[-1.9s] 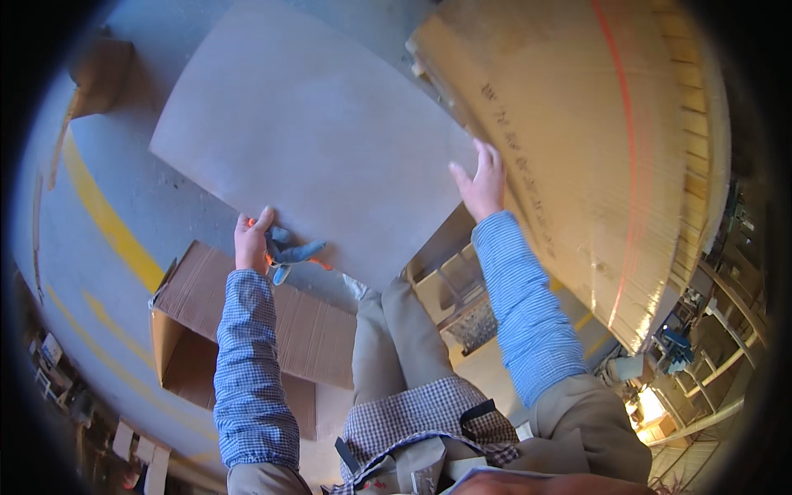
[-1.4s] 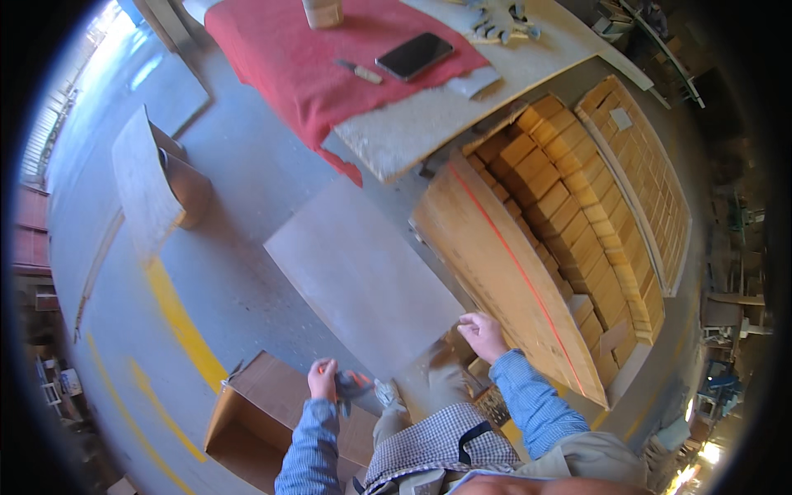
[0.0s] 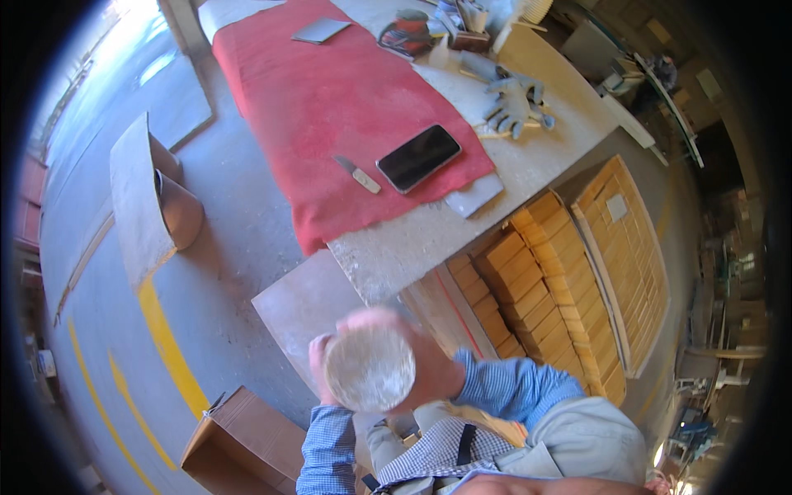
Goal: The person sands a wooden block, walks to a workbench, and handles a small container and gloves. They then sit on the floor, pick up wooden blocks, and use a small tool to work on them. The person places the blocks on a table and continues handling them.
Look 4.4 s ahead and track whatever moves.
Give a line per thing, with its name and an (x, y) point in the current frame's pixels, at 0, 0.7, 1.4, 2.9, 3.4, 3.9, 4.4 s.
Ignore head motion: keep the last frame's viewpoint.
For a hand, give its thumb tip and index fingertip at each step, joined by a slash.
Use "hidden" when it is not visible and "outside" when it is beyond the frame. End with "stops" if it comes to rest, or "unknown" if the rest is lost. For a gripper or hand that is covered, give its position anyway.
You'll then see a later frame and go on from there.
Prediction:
round jar lid: (369, 368) (358, 370) (340, 390) (501, 170) (508, 171) stops
small putty knife: (359, 174) hidden hidden (371, 183) (385, 299) (396, 371) (409, 345)
small folding stool: hidden hidden (390, 424) hidden hidden (414, 431) (444, 449)
left hand: (347, 327)/(338, 323) (359, 396)/(351, 367) (318, 382)/(332, 371) (349, 195)/(362, 171) (406, 359)/(404, 353) (405, 438)/(404, 439) (445, 461)/(446, 457)
right hand: (367, 408)/(356, 323) (366, 386)/(356, 357) (372, 392)/(371, 359) (518, 161)/(521, 157) (411, 388)/(413, 352) (400, 378)/(399, 382) (408, 348)/(409, 341)

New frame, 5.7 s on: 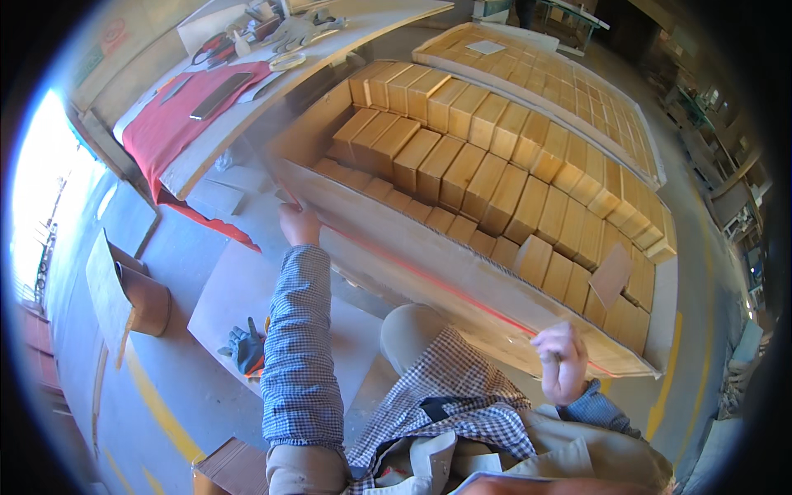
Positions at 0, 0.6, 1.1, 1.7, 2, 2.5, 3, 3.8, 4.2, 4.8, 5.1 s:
small putty knife: hidden (513, 376) hidden hidden hidden hidden hidden (621, 381) (527, 400) (524, 367) (521, 351)
large cardboard box of wooden blocks: (476, 223) (488, 224) (489, 222) (488, 222) (492, 225) (493, 231) (485, 219) (484, 241) (471, 242) (477, 225) (472, 219)
left hand: (312, 201)/(307, 200) (280, 221)/(277, 211) (283, 220)/(278, 212) (366, 265)/(353, 264) (440, 303)/(428, 294) (536, 367)/(527, 359) (530, 360)/(523, 364) (439, 312)/(414, 298) (411, 340)/(396, 338) (433, 345)/(441, 333) (268, 384)/(256, 400)
right hand: (540, 356)/(545, 356) (509, 381)/(511, 373) (607, 392)/(609, 389) (649, 364)/(645, 359) (636, 355)/(629, 348) (611, 356)/(610, 346) (572, 356)/(581, 345) (605, 381)/(623, 382) (516, 416)/(536, 401) (519, 372)/(530, 371) (508, 346)/(513, 350)

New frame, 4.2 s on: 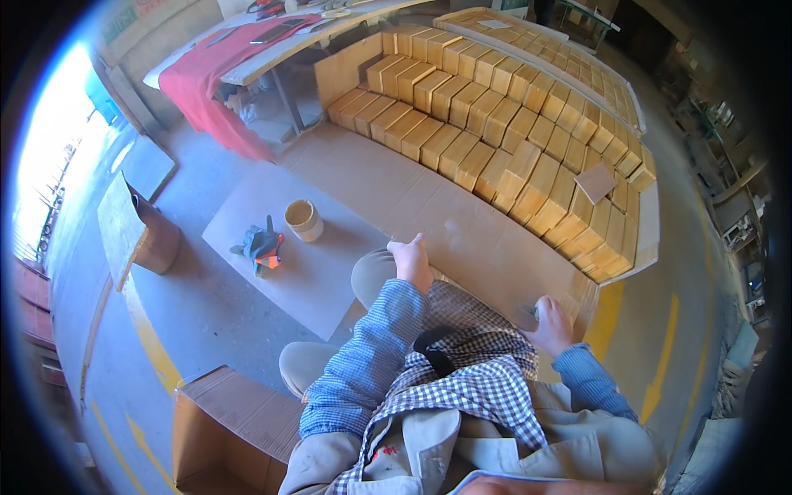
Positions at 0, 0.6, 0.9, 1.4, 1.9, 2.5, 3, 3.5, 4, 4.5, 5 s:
grey rectangular board: (295, 245) (295, 245) (295, 245) (291, 248) (293, 246) (284, 235) (291, 224) stops
blue and orange work gloves: (261, 245) (261, 245) (261, 245) (261, 245) (261, 245) (261, 245) (246, 250) (241, 77) hidden hidden hidden
small putty knife: (531, 311) (526, 279) (523, 264) (461, 248) (350, 193) (317, 194) (315, 190) (341, 195) hidden hidden hidden
large cardboard box of wooden blocks: (476, 179) (483, 172) (475, 162) stops
sandpaper sheet: (595, 183) (595, 183) (595, 183) (595, 183) (595, 183) (595, 183) (595, 183) (595, 183) (595, 183) (595, 183) (592, 153)
left hand: (422, 234)/(407, 240) (443, 234)/(449, 231) (276, 286)/(261, 302) (276, 306)/(275, 311) (262, 292)/(257, 291) (267, 303)/(260, 304) (265, 281)/(250, 265) (221, 114)/(222, 108) (406, 69)/(414, 42) (583, 201)/(574, 163) (587, 135)/(581, 127)
right hand: (520, 329)/(539, 311) (521, 293)/(531, 296) (510, 258)/(515, 264) (460, 253)/(464, 246) (354, 198)/(360, 205) (312, 199)/(320, 213) (308, 193)/(312, 196) (332, 189)/(329, 202) (302, 201)/(300, 211) (334, 223)/(333, 229) (359, 234)/(358, 235)

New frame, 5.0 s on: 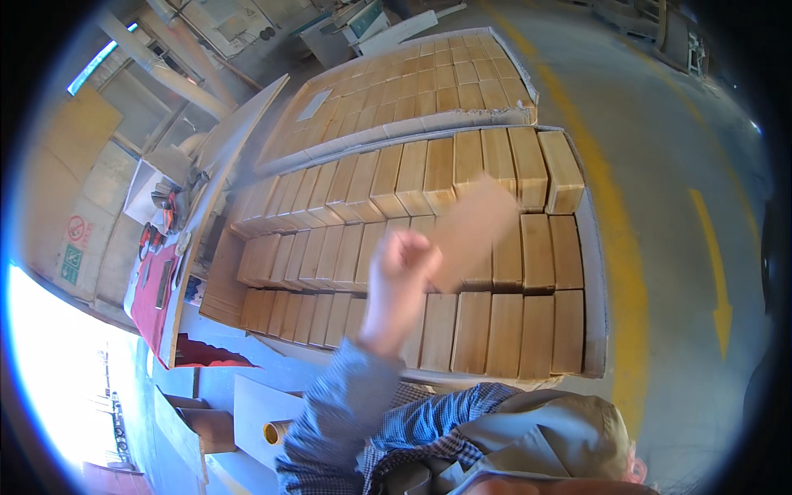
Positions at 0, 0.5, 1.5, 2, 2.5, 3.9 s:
sandpaper sheet: (470, 231) (409, 102) hidden hidden hidden hidden
wooden block: (408, 332) (383, 317) (350, 467) (350, 470) (351, 463) (338, 469)
left hand: (437, 230)/(425, 221) (389, 323)/(351, 300) (341, 478)/(349, 463) (344, 477)/(353, 462) (345, 473)/(352, 473) (353, 481)/(333, 476)
right hand: (318, 424)/(322, 420) (348, 442)/(351, 440) (329, 453)/(330, 451) (333, 455)/(338, 455) (343, 455)/(348, 456) (329, 460)/(331, 456)

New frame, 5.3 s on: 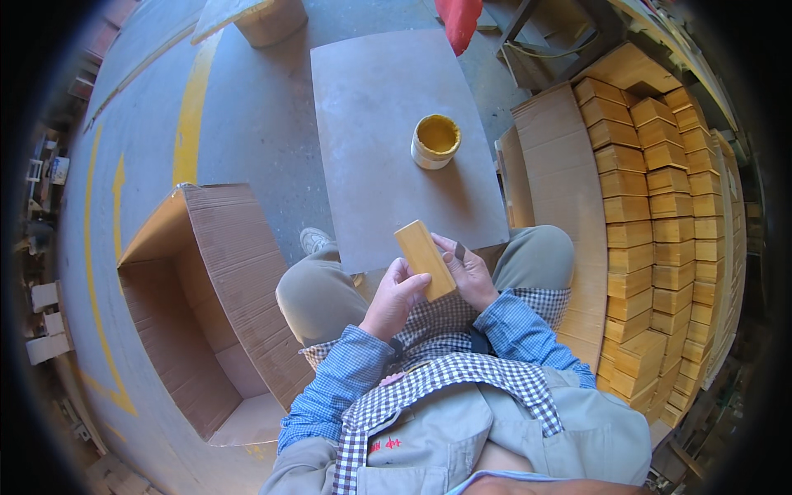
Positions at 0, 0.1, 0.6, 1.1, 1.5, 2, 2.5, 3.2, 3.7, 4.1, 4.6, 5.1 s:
small putty knife: (459, 252) (458, 253) (454, 257) (448, 244) (452, 228) (528, 121) (599, 7) outside hidden hidden hidden hidden
wooden block: (424, 260) (424, 260) (419, 260) (411, 247) (392, 220) (381, 205) (380, 207) (381, 214) (386, 213) (388, 211) (387, 196) (387, 196)
left hand: (426, 271)/(423, 256) (422, 275)/(418, 256) (428, 263)/(418, 250) (398, 269)/(403, 242) (380, 230)/(374, 230) (370, 206)/(368, 205) (372, 211)/(364, 209) (381, 230)/(354, 216) (399, 230)/(353, 203) (410, 229)/(361, 204) (389, 208)/(352, 182) (458, 237)/(452, 210)
right hand: (447, 251)/(434, 231) (441, 257)/(430, 237) (445, 253)/(437, 233) (447, 241)/(440, 231) (467, 232)/(464, 231) (537, 204)/(524, 195) (643, 23)/(644, 21) (658, 24)/(677, 34) (663, 21)/(677, 34) unknown

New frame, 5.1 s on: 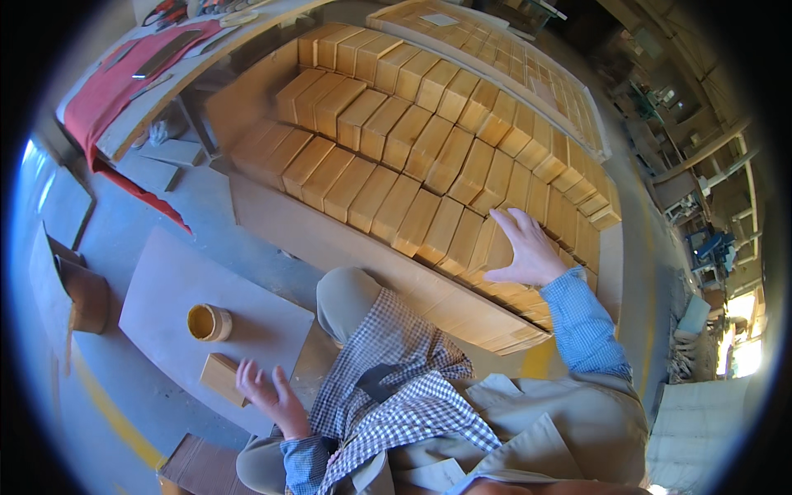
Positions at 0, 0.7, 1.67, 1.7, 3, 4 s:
wooden block: (499, 247) (315, 387) (302, 401) (303, 401) (315, 402) (302, 394)
left hand: (275, 362)/(252, 354) (306, 404)/(307, 390) (292, 410)/(305, 387) (293, 411)/(306, 388) (337, 404)/(290, 401) (319, 406)/(278, 402)
right hand: (490, 277)/(499, 212) (336, 406)/(314, 357) (319, 404)/(309, 391) (320, 404)/(310, 391) (330, 421)/(305, 387) (333, 409)/(299, 385)

